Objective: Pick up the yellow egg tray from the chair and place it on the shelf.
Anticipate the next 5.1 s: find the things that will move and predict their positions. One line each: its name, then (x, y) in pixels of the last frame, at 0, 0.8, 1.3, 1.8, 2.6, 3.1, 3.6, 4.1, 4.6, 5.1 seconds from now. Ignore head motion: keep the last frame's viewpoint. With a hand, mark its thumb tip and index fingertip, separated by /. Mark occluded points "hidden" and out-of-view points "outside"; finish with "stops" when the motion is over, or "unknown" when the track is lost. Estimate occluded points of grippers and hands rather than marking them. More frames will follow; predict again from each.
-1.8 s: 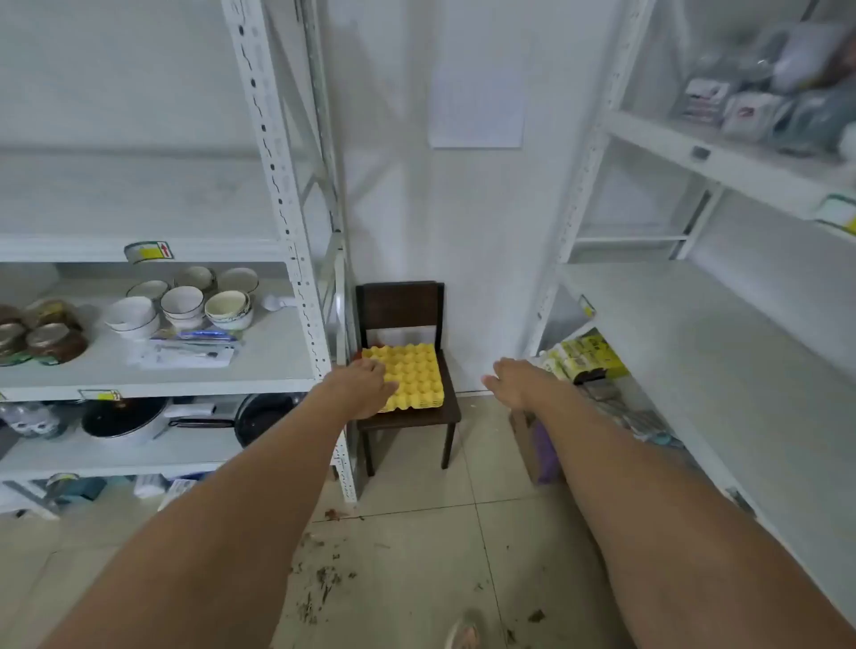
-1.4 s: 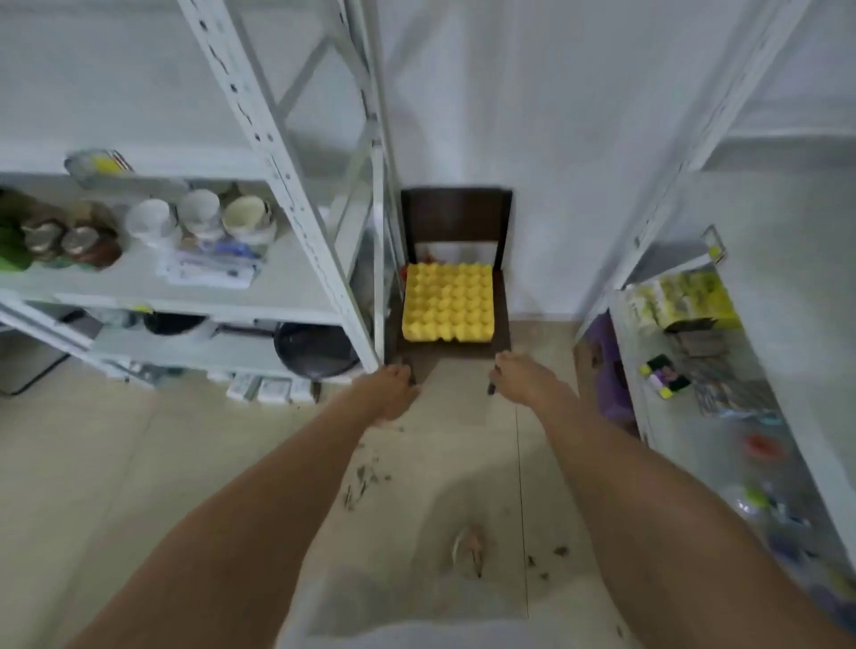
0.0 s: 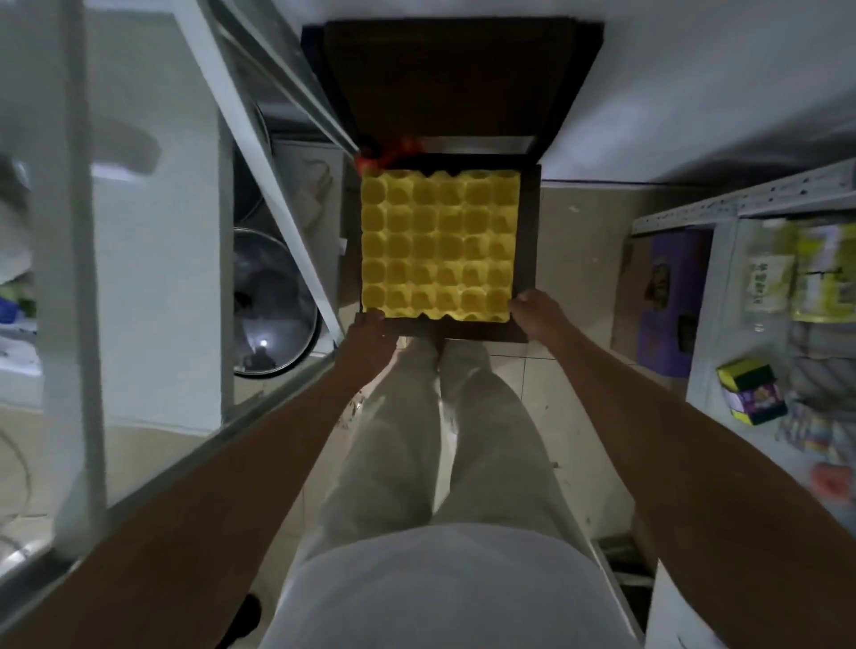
yellow egg tray: (439, 245) (439, 240) (438, 247) (457, 262) outside outside outside outside outside outside
left hand: (390, 335)/(380, 317) (366, 271)/(357, 268) (354, 266)/(353, 252) (354, 282)/(351, 264) (664, 480)/(660, 517) outside outside outside outside outside
right hand: (510, 300)/(513, 312) (516, 267)/(516, 268) (517, 266)/(518, 262) (535, 314)/(547, 311) outside outside outside outside outside outside

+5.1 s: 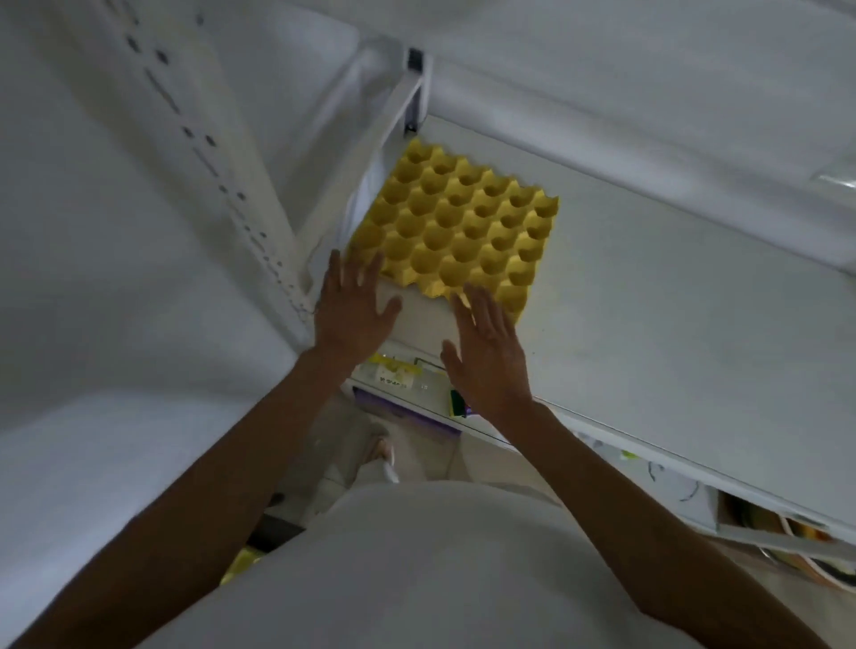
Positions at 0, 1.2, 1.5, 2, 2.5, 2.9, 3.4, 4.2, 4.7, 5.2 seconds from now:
yellow egg tray: (241, 565) (241, 565) (241, 565) (241, 565) (283, 599) (289, 610) (266, 622) (471, 582) (620, 599) (637, 524)
left hand: (395, 301)/(372, 256) outside outside outside outside outside outside outside outside (582, 587)/(558, 545)
right hand: (450, 340)/(461, 298) outside/(443, 648) outside (314, 589)/(319, 582) (295, 581)/(299, 575) (292, 588)/(299, 571) (290, 593)/(291, 585) outside outside (771, 616)/(781, 606)

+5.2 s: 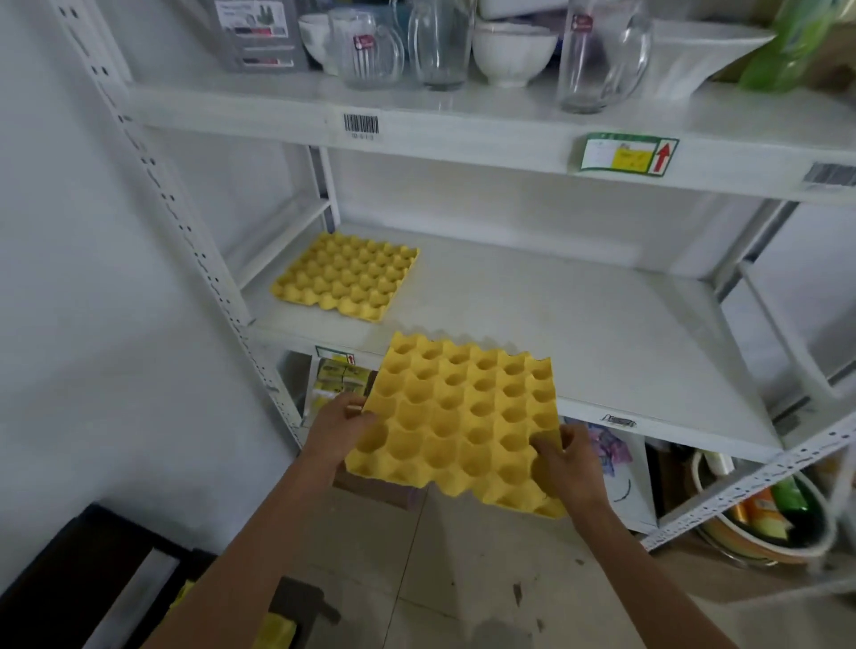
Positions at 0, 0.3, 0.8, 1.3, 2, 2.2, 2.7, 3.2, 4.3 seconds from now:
yellow egg tray: (461, 418) (472, 367) (465, 300) (468, 288) (466, 253) (467, 254) (470, 265) stops
left hand: (380, 414)/(373, 402) (401, 350)/(392, 346) (397, 302)/(397, 287) (375, 287)/(373, 277) (376, 286)/(373, 275) (376, 288)/(373, 275) (324, 342)/(314, 326) outside outside
right hand: (535, 439)/(549, 437) (529, 378)/(540, 384) (507, 325)/(527, 303) (459, 315)/(464, 299) (458, 275)/(460, 266) (457, 280)/(461, 268) (357, 309)/(354, 288) (302, 614)/(290, 591) (251, 598)/(256, 599)

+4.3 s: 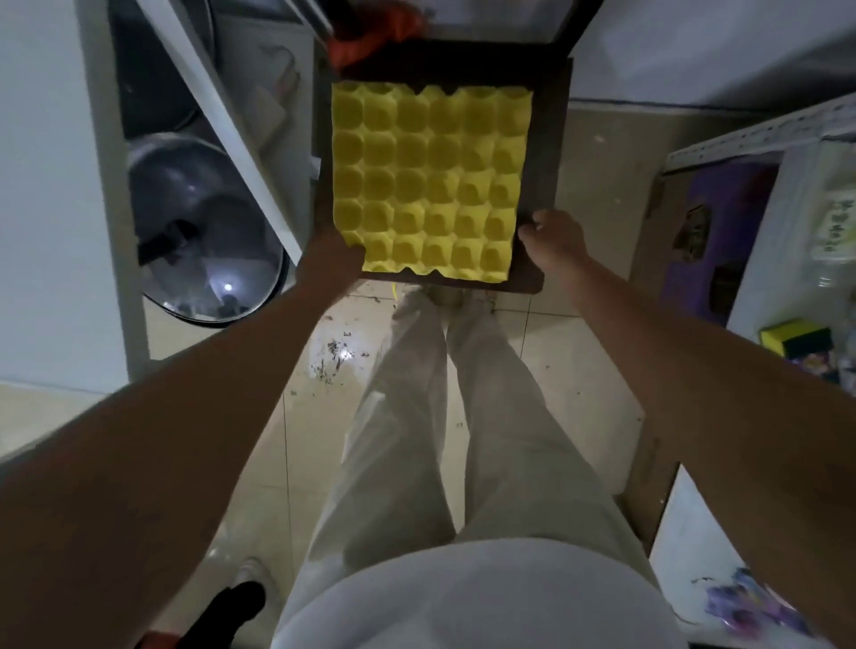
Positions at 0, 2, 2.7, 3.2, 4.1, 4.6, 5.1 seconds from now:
yellow egg tray: (428, 182) (428, 159) (579, 242) (596, 559) outside outside outside
left hand: (354, 248)/(343, 232) (314, 187)/(297, 178) (454, 238)/(463, 199) (542, 540)/(576, 534) outside outside outside
right hand: (526, 231)/(527, 240) (512, 196)/(528, 197) (662, 356)/(702, 334) outside outside outside outside

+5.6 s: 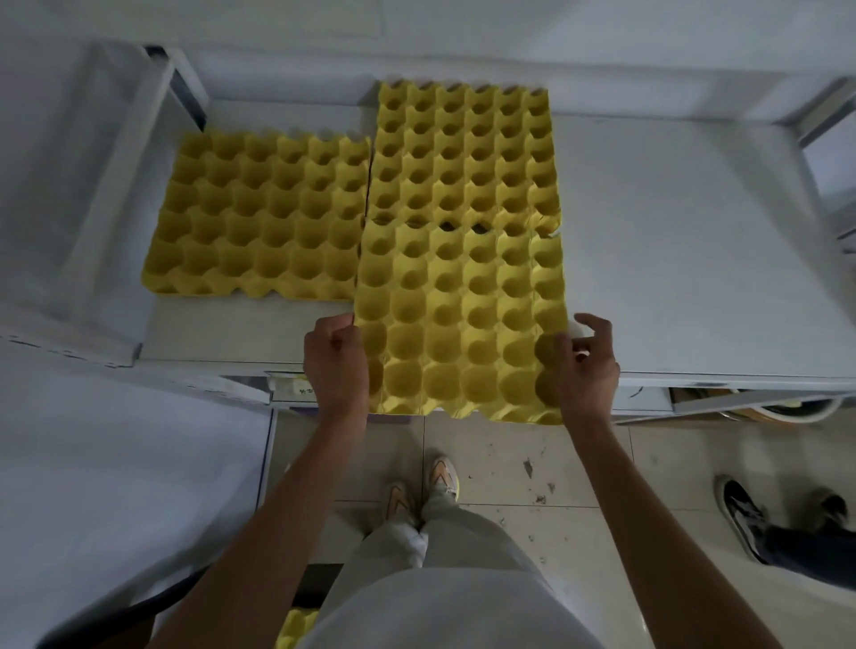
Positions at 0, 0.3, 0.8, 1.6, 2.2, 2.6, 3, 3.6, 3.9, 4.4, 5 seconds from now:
yellow egg tray: (297, 629) (297, 629) (297, 629) (297, 629) (297, 629) (297, 629) (297, 629) outside (289, 641) outside outside
left hand: (349, 336)/(361, 342) (346, 329)/(351, 316) (356, 339)/(347, 320) outside outside outside outside outside outside outside outside
right hand: (568, 329)/(577, 319) (565, 331)/(567, 315) (554, 343)/(572, 309) outside outside outside (294, 632)/(305, 624) (275, 627)/(270, 617) (278, 607)/(278, 599) (266, 603)/(268, 602) (277, 619)/(281, 606)

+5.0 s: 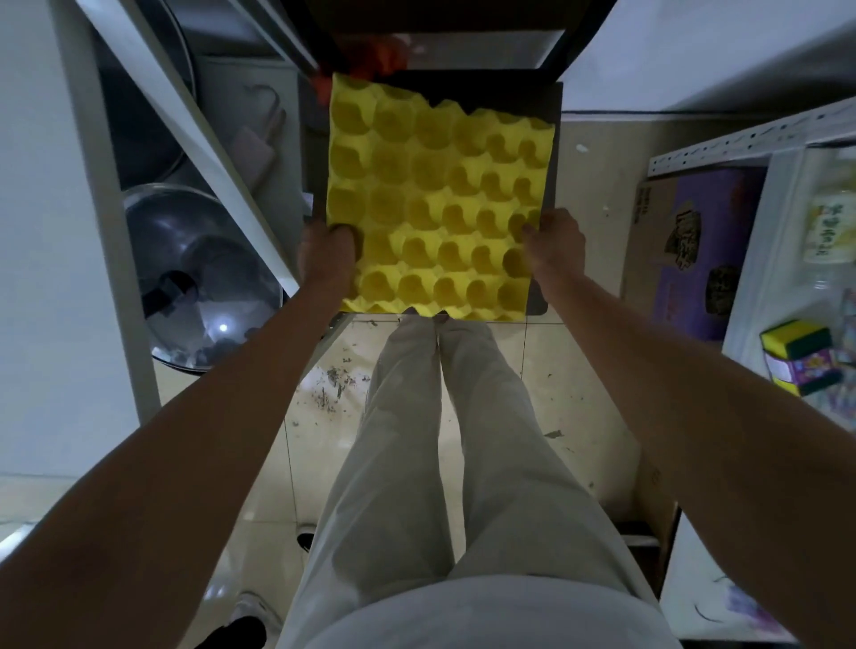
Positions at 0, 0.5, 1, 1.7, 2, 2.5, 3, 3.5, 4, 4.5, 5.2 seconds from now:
yellow egg tray: (436, 203) (523, 295) (587, 566) outside outside outside outside outside outside outside hidden
left hand: (343, 240)/(347, 238) (408, 282)/(411, 290) (534, 515)/(545, 495) outside outside outside outside outside outside outside outside
right hand: (531, 226)/(535, 223) (621, 357)/(612, 357) outside outside outside outside outside outside outside outside outside

